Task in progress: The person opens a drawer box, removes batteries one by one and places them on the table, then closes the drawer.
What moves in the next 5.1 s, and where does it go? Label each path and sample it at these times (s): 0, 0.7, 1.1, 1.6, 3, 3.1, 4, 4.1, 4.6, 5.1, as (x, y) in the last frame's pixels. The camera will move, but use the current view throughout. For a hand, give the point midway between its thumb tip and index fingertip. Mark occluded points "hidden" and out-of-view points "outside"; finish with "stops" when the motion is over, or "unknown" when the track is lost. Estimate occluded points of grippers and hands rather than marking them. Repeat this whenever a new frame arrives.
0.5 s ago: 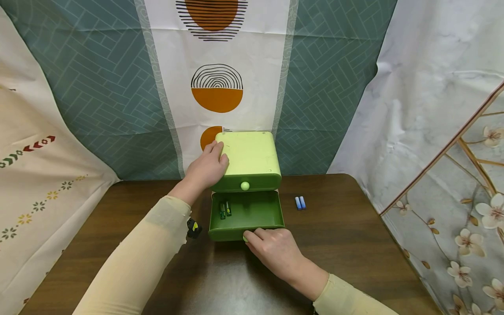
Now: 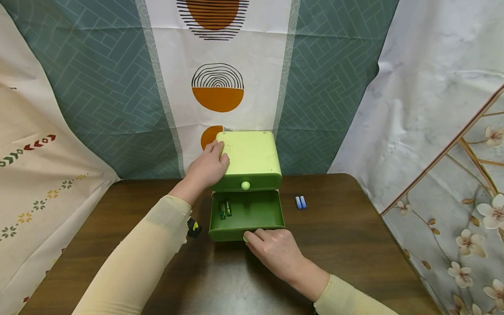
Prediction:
right hand: (245, 240) (244, 240) (245, 237) (246, 231) (244, 241) (244, 241) (244, 245) (245, 245) (243, 244) (243, 224)

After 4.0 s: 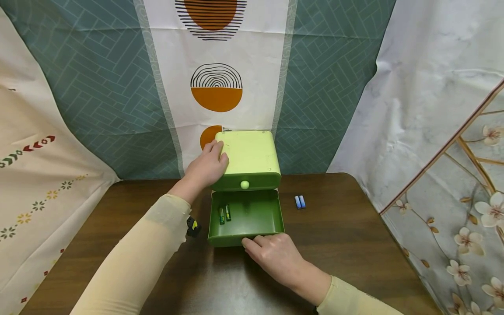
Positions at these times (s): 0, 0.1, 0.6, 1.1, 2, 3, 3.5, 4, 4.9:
right hand: (243, 245) (244, 244) (242, 243) (242, 224) (234, 210) (228, 213) (226, 215) stops

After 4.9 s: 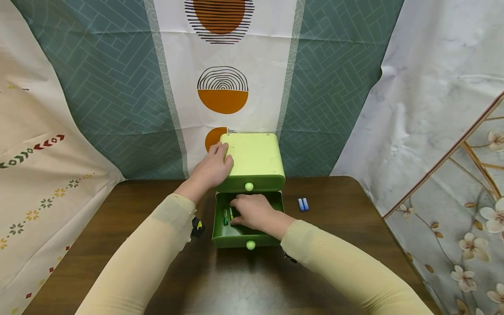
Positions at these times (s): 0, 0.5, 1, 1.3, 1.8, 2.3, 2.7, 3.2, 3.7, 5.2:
green battery: (232, 214) (232, 213) (232, 213) (233, 212) (235, 213) (238, 213) (242, 212) (250, 212) (262, 211) (302, 214)
right hand: (228, 217) (229, 217) (229, 216) (229, 214) (231, 215) (234, 217) (240, 217) (249, 216) (259, 216) (300, 216)

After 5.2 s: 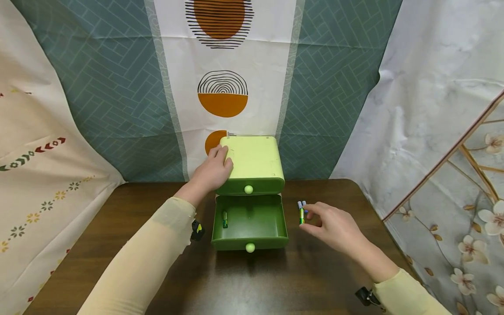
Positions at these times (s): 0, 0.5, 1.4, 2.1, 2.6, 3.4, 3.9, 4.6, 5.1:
green battery: (302, 216) (308, 220) (310, 225) (307, 226) stops
right hand: (299, 219) (307, 223) (307, 230) (306, 233) (304, 230) stops

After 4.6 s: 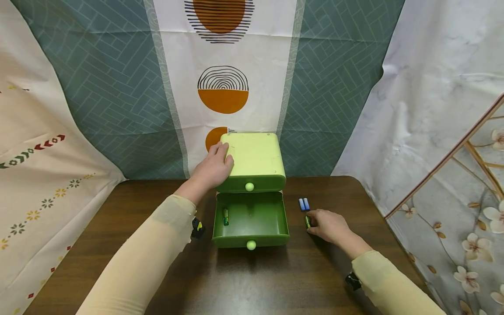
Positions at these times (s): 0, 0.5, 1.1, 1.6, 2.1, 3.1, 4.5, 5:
right hand: (305, 226) (307, 225) (302, 216) (293, 212) (278, 212) (254, 215) (235, 216) (229, 217)

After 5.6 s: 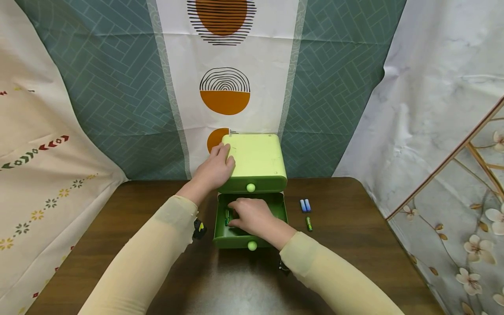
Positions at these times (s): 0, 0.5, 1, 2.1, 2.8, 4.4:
green battery: (228, 217) (228, 217) (227, 217) (228, 215) (236, 212) (266, 210)
right hand: (225, 217) (224, 220) (225, 222) (224, 217) (233, 214) (263, 214)

